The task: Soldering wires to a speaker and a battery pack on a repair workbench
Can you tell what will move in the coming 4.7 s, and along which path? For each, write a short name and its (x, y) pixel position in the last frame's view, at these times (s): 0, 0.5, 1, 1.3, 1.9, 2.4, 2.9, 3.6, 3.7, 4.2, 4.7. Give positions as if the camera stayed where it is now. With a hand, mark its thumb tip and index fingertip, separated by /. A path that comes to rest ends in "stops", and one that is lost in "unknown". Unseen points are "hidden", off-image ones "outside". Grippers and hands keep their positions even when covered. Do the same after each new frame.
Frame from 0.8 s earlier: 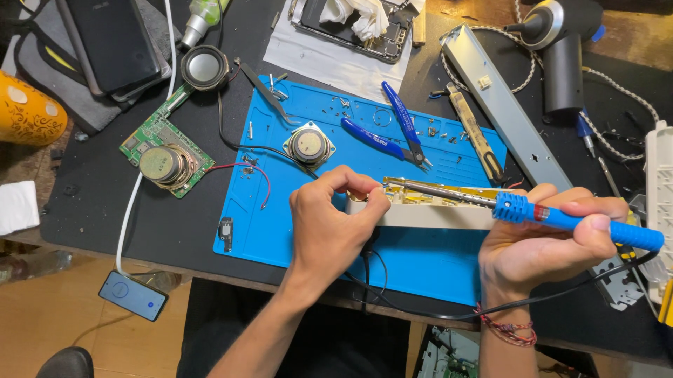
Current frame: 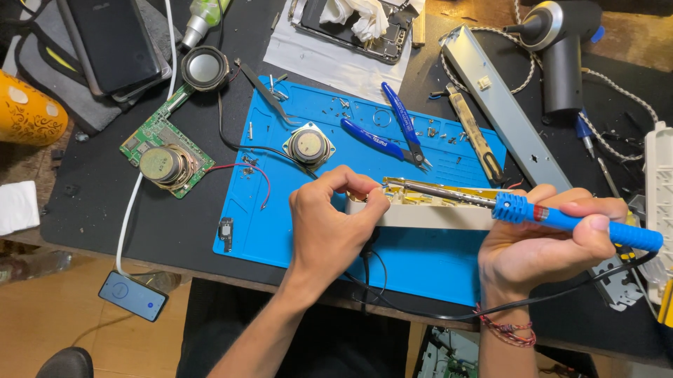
blue soldering iron: (524, 210) (524, 210) (526, 210) (530, 210) (538, 209) (539, 209) (539, 207) (536, 212) (536, 212) (540, 217) (541, 226)
left hand: (375, 194)/(376, 197) (375, 191)/(376, 197) (376, 192)/(377, 197) (376, 192)/(377, 197) (375, 190)/(378, 196) (375, 190)/(378, 196) (375, 191)/(378, 198) (376, 194)/(379, 200) (376, 195)/(378, 202) (381, 204)/(380, 202) (382, 212)/(381, 207)
right hand: (599, 218)/(569, 219) (600, 218)/(573, 221) (605, 219)/(569, 213) (610, 217)/(572, 208) (619, 220)/(581, 213) (620, 220)/(582, 214) (624, 222)/(583, 214) (618, 225)/(580, 217) (623, 224)/(581, 218) (619, 228)/(585, 224) (620, 236)/(584, 231)

